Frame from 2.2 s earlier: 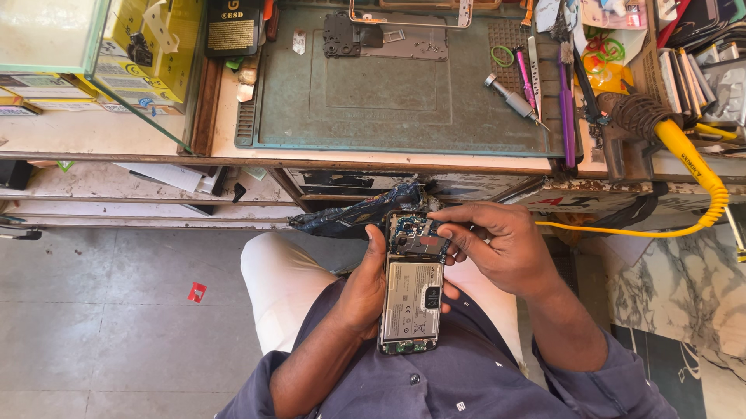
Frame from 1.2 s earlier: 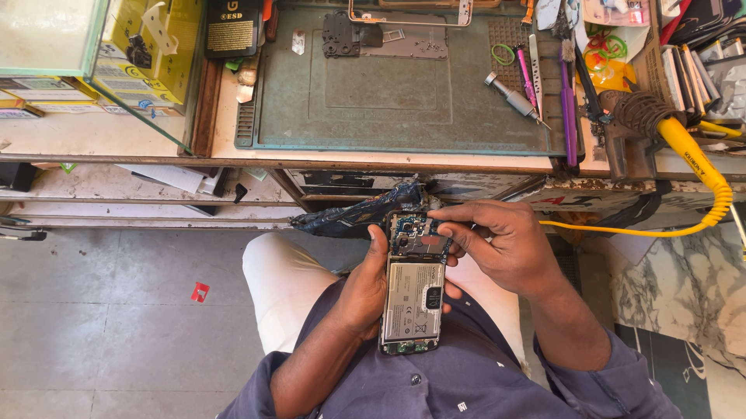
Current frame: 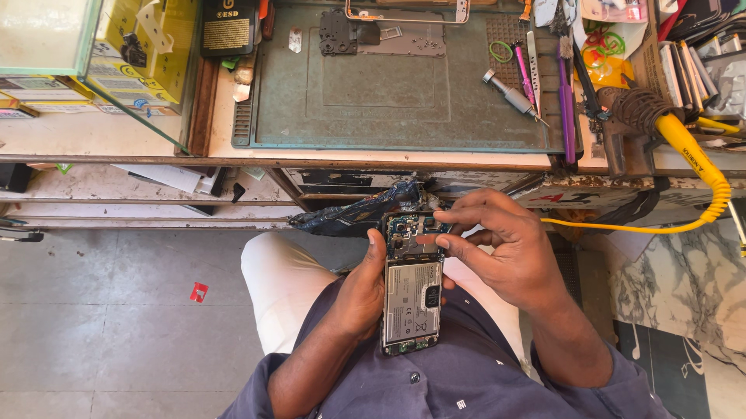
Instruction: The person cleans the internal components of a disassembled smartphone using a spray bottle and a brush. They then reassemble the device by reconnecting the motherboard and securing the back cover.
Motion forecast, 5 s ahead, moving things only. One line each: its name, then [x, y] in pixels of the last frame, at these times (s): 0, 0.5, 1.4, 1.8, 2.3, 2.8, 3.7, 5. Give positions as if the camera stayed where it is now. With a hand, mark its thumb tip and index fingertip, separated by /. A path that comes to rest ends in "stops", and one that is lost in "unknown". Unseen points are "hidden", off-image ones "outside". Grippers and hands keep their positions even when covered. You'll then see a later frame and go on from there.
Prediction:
left hand: [368, 235]/[436, 241] [372, 229]/[423, 219] [391, 234]/[431, 239] [392, 231]/[424, 223] [397, 233]/[419, 233] [399, 231]/[420, 239] [398, 229]/[415, 244] [400, 246]/[411, 239]
right hand: [444, 241]/[439, 215] [440, 249]/[434, 220] [436, 251]/[427, 214] [437, 246]/[441, 186] [431, 248]/[434, 221] [436, 239]/[437, 215] [430, 225]/[430, 223] [430, 250]/[429, 222]

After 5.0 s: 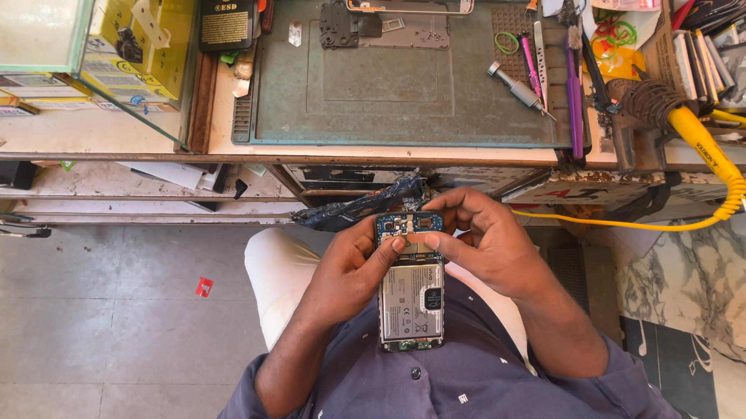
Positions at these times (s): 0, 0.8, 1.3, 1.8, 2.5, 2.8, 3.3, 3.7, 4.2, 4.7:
left hand: [401, 239]/[411, 231] [395, 244]/[412, 230] [395, 243]/[410, 231] [393, 244]/[407, 226] [395, 248]/[410, 230] [396, 247]/[412, 231] [404, 255]/[411, 226] [404, 255]/[410, 235] [404, 252]/[410, 227] [416, 257]/[412, 225]
right hand: [430, 243]/[430, 214] [443, 234]/[431, 211] [452, 247]/[430, 207] [440, 262]/[428, 205] [446, 256]/[433, 208] [445, 258]/[433, 207] [442, 270]/[431, 208] stops

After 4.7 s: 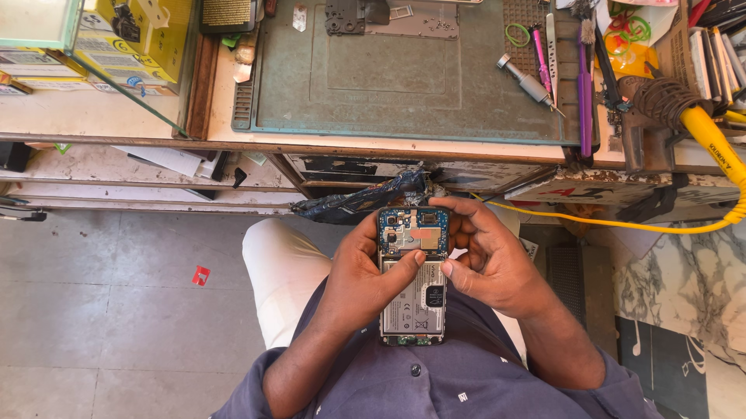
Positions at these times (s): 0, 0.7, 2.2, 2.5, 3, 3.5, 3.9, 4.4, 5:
vivo smartphone: [413, 276] [410, 275] [415, 276] [413, 274] [402, 235] [398, 282] [409, 313] [420, 310] [429, 305]
blue phone motherboard: [413, 229] [411, 230] [419, 231] [414, 228] [386, 195] [365, 245] [382, 277] hidden hidden
left hand: [421, 255]/[418, 222] [422, 247]/[417, 216] [416, 256]/[418, 222] [412, 249]/[414, 223] [387, 220]/[388, 194] [348, 307]/[380, 175] [398, 332]/[397, 273] [415, 301]/[403, 276] [431, 286]/[408, 271]
right hand: [444, 267]/[435, 204] [441, 268]/[434, 204] [437, 259]/[436, 209] [433, 255]/[431, 205] [424, 252]/[416, 226] [429, 278]/[390, 272] [430, 299]/[389, 288] [429, 302]/[410, 275] [449, 309]/[432, 290]

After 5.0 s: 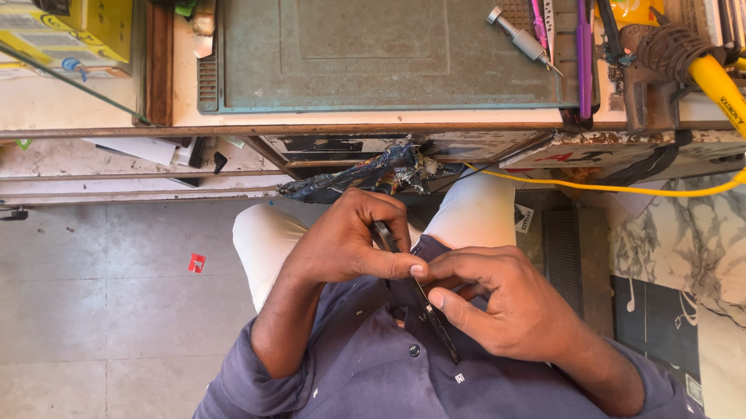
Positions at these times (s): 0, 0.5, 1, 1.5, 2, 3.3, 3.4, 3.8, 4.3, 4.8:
vivo smartphone: [420, 293] [426, 293] [427, 293] [427, 294] [426, 292] [425, 292] [425, 292] [425, 291] [424, 289] [412, 260]
left hand: [420, 275]/[396, 258] [428, 275]/[405, 259] [435, 274]/[409, 257] [439, 273]/[413, 259] [440, 271]/[414, 256] [436, 267]/[415, 247] [436, 266]/[416, 246] [438, 265]/[417, 248] [439, 263]/[413, 250] [406, 214]/[397, 223]
right hand: [440, 297]/[422, 277] [441, 296]/[430, 280] [443, 300]/[434, 286] [443, 303]/[442, 287] [444, 300]/[446, 286] [443, 300]/[451, 291] [443, 300]/[451, 291] [444, 299]/[452, 290] [446, 294]/[443, 280] [438, 283]/[421, 255]

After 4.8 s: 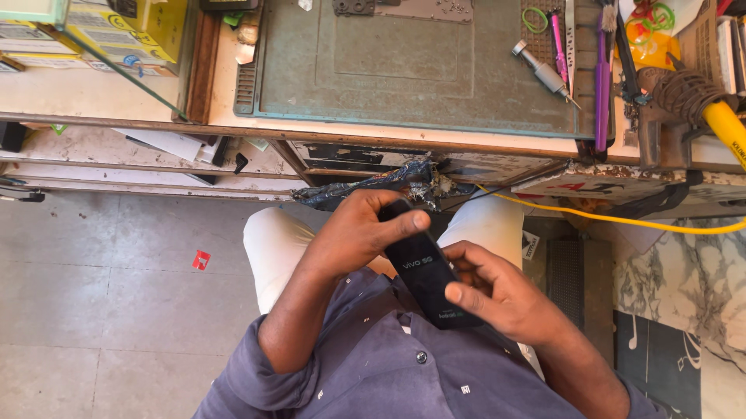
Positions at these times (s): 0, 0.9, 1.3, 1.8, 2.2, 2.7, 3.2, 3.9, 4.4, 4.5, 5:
vivo smartphone: [427, 267] [423, 150] [413, 120] [412, 71] [407, 69] [403, 62] [404, 56] stops
left hand: [426, 221]/[414, 231] [349, 146]/[359, 109] [346, 103]/[347, 70] [351, 69]/[322, 21] [342, 70]/[323, 23] [356, 60]/[330, 14] [379, 84]/[332, 18] [365, 67]/[332, 18] [356, 61]/[335, 43] [354, 62]/[334, 53] [350, 72]/[331, 92]
right hand: [451, 290]/[433, 263] [450, 168]/[445, 133] [435, 134]/[421, 104] [437, 71]/[422, 43] [428, 68]/[416, 44] [426, 65]/[426, 35] [425, 62]/[435, 24] [500, 48]/[503, 74] [615, 46]/[559, 90] [623, 46]/[566, 90] [521, 45]/[507, 83]

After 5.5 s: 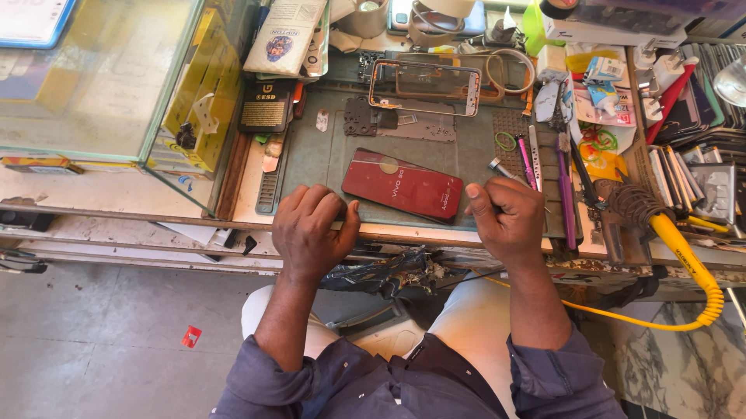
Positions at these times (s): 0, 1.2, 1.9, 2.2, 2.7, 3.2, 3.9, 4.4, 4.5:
right hand: [469, 184]/[483, 213] [473, 187]/[498, 216] [475, 187]/[494, 217] [477, 188]/[493, 217] [487, 177]/[464, 189] [472, 170]/[463, 172] [467, 175]/[456, 173] stops

